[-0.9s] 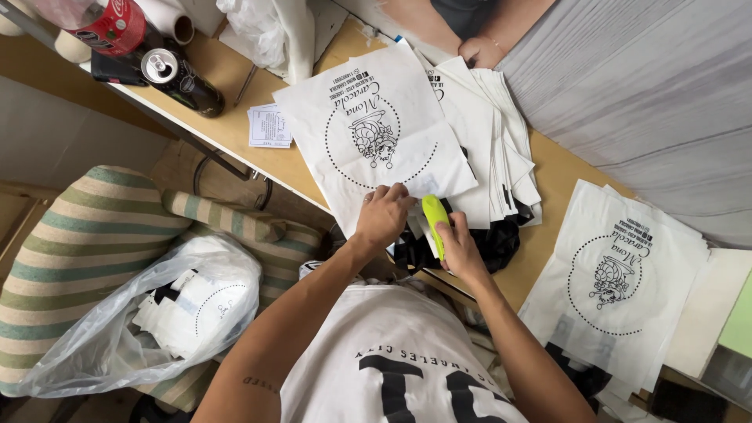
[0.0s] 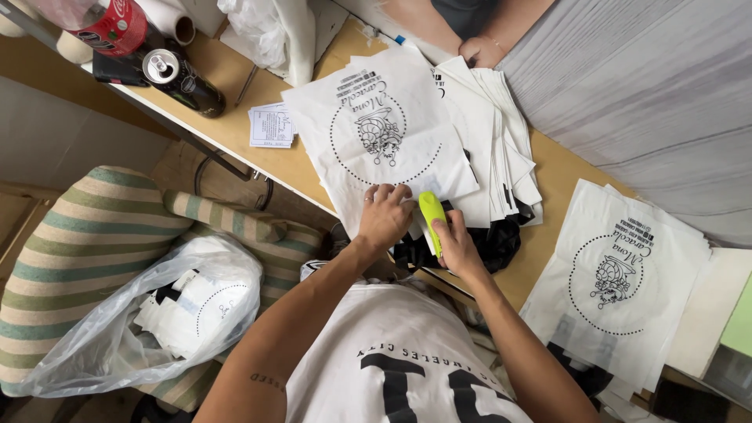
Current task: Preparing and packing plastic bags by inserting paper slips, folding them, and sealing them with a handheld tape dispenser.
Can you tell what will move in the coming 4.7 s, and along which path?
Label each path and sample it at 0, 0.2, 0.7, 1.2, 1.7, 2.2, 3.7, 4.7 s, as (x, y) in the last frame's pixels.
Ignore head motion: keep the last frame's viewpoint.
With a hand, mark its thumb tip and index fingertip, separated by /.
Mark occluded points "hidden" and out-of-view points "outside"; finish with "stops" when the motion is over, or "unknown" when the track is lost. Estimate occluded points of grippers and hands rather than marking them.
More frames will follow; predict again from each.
neon yellow handheld sealing tool: (432, 220) (432, 220) (430, 222) (431, 216) (431, 220) (435, 218) (433, 228) (490, 169)
white plastic bag with printed logo: (378, 135) (385, 135) (379, 135) (374, 137) (379, 139) (385, 139) (381, 137) (354, 155)
left hand: (410, 212)/(412, 206) (412, 213)/(415, 206) (413, 208)/(415, 197) (407, 217)/(412, 210) (411, 220)/(413, 206) (414, 218)/(418, 213) (412, 223)/(421, 206) (326, 212)/(335, 208)
right hand: (434, 217)/(440, 222) (434, 216)/(438, 222) (433, 222)/(440, 225) (434, 213)/(440, 216) (433, 215)/(438, 220) (433, 210)/(437, 217) (427, 205)/(444, 213) (476, 177)/(497, 185)

